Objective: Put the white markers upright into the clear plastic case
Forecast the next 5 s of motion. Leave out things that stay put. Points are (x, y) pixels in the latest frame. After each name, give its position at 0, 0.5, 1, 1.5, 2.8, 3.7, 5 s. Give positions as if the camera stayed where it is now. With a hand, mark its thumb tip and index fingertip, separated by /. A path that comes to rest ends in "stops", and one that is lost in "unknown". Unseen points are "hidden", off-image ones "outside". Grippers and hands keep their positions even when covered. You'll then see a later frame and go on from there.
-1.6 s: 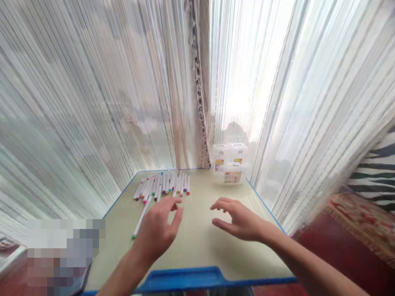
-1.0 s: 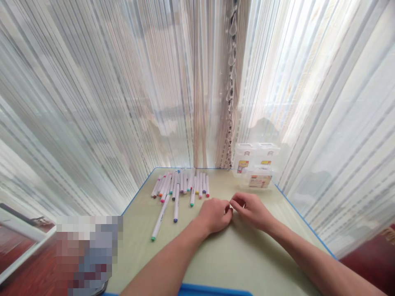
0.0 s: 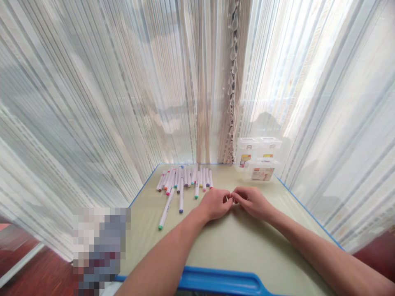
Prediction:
tall clear plastic marker case: (246, 155) (246, 155) (246, 155) (246, 155) hidden (245, 175) (235, 198)
left hand: (232, 199)/(231, 206) (232, 200)/(234, 205) (232, 194)/(231, 201) (226, 189)/(226, 196) (223, 188)/(223, 195) (211, 168)/(224, 177) (246, 196)/(242, 182)
right hand: (232, 194)/(234, 203) (232, 193)/(235, 202) (234, 186)/(237, 197) (246, 153)/(246, 161) unknown

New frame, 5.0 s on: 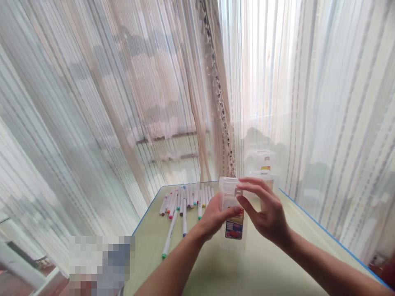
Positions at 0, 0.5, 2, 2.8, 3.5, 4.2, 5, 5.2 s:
tall clear plastic marker case: (233, 214) (228, 222) (232, 222) (232, 226) stops
left hand: (241, 210)/(238, 196) (241, 212)/(239, 203) (241, 211)/(238, 210) (238, 209)/(238, 204) (237, 207)/(238, 207) (237, 208)/(239, 203) (233, 206)/(240, 206) (228, 204)/(237, 207)
right hand: (237, 197)/(234, 189) (233, 203)/(232, 198) (232, 203)/(232, 197) (230, 203)/(225, 188) (230, 203)/(233, 204) (235, 207)/(231, 210) (241, 211)/(235, 199) (242, 213)/(235, 199)

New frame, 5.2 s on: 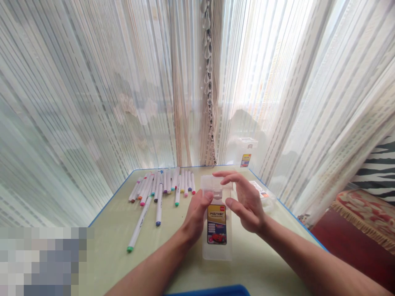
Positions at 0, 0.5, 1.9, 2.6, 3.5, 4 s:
tall clear plastic marker case: (217, 218) (217, 217) (215, 201) (221, 213) (216, 217) (217, 214)
left hand: (213, 191)/(220, 195) (211, 192)/(223, 192) (220, 213)/(216, 188) (223, 199)/(221, 188) (213, 194)/(225, 189) (222, 197)/(225, 185)
right hand: (227, 201)/(223, 187) (225, 204)/(223, 187) (232, 214)/(228, 212) (230, 202)/(232, 177) (231, 194)/(224, 171) (229, 195)/(225, 171)

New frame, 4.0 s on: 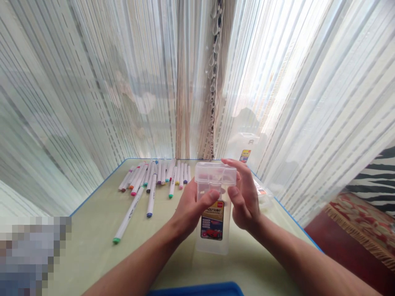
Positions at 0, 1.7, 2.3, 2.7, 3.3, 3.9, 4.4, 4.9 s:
tall clear plastic marker case: (214, 209) (211, 201) (211, 202) (211, 202) (212, 203) (224, 196) (217, 197) (204, 185)
right hand: (229, 189)/(226, 163) (227, 197)/(217, 173) (228, 198)/(217, 174) (227, 201)/(220, 172) (234, 198)/(221, 172) (263, 177)/(234, 171) (241, 158)/(227, 169) (231, 168)/(220, 163)

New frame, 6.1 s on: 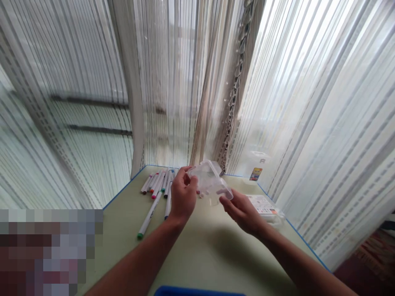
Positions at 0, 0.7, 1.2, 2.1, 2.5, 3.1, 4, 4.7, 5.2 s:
tall clear plastic marker case: (209, 186) (221, 208) (226, 212) (228, 213) (227, 211) (229, 213) (226, 212) (226, 212) (225, 215)
left hand: (197, 176)/(197, 172) (214, 194)/(220, 188) (218, 198)/(221, 193) (222, 204)/(219, 188) (222, 226)/(227, 193) (220, 226)/(228, 194) (215, 236)/(226, 193) (214, 247)/(227, 194) (198, 194)/(201, 180)
right hand: (220, 198)/(220, 204) (224, 242)/(219, 224) (238, 249)/(237, 234) (235, 223)/(222, 186) (232, 229)/(220, 189) (234, 238)/(219, 186) (235, 244)/(218, 188) (240, 248)/(220, 185) (240, 191)/(234, 182)

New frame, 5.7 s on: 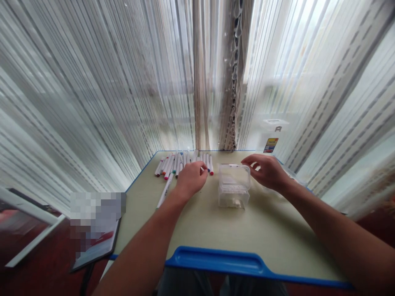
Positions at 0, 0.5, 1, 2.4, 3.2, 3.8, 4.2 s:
white marker with green ends: (165, 192) (165, 192) (165, 192) (179, 166) (232, 161) (227, 167) (227, 168)
left hand: (205, 172)/(207, 172) (206, 172)/(207, 173) (204, 171)/(206, 172) (167, 176)/(168, 178) (217, 162)/(214, 161) (203, 169)/(209, 166) (206, 167)/(208, 168)
right hand: (245, 166)/(242, 168) (245, 169)/(241, 171) (244, 171)/(239, 172) (245, 163)/(242, 164) (254, 162)/(249, 159) (250, 166)/(244, 164) (251, 167)/(246, 165)

